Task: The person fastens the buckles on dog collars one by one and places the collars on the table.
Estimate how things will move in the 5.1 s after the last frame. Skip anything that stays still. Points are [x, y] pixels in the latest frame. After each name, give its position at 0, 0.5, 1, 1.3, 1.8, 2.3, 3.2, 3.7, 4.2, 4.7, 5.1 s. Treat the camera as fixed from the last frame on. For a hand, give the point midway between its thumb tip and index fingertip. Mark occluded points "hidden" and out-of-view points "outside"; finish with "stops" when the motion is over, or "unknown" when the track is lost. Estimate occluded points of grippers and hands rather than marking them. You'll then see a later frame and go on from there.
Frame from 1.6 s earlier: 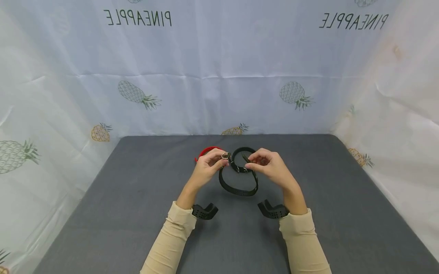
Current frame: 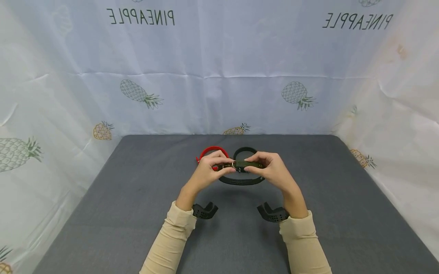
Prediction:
right hand: [245, 168] [244, 169] [238, 169] [234, 169] [240, 170] [240, 167] [241, 162] [244, 159] [235, 162] stops

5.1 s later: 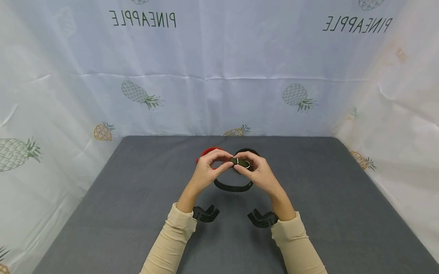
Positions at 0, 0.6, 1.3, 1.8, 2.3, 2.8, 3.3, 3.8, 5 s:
left hand: [232, 163] [220, 153] [217, 150] [224, 155] [233, 162] [233, 164] [233, 164] [234, 165] [237, 169]

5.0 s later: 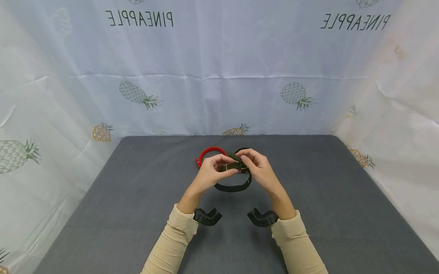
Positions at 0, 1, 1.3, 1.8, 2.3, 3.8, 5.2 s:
olive green dog collar: [233, 174] [236, 170] [236, 169] [235, 169] [234, 168] [236, 172] [236, 163]
left hand: [236, 168] [238, 166] [238, 165] [236, 166] [237, 166] [236, 164] [223, 152]
right hand: [239, 157] [245, 156] [245, 158] [242, 161] [243, 165] [243, 165] [250, 159]

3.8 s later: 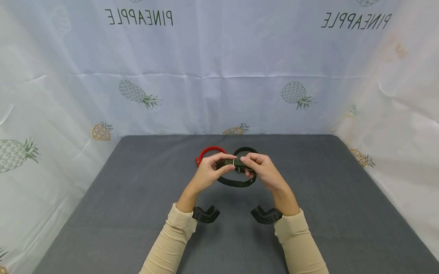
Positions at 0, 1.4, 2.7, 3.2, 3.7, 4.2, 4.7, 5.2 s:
olive green dog collar: [236, 172] [236, 163] [269, 154] [274, 153] [276, 155] [279, 159] stops
left hand: [236, 164] [223, 152] [218, 152] [217, 151] [217, 151] [219, 152] [216, 151] [212, 149]
right hand: [243, 164] [250, 158] [276, 153] [281, 153] [283, 157] [284, 169] [282, 173] [283, 173]

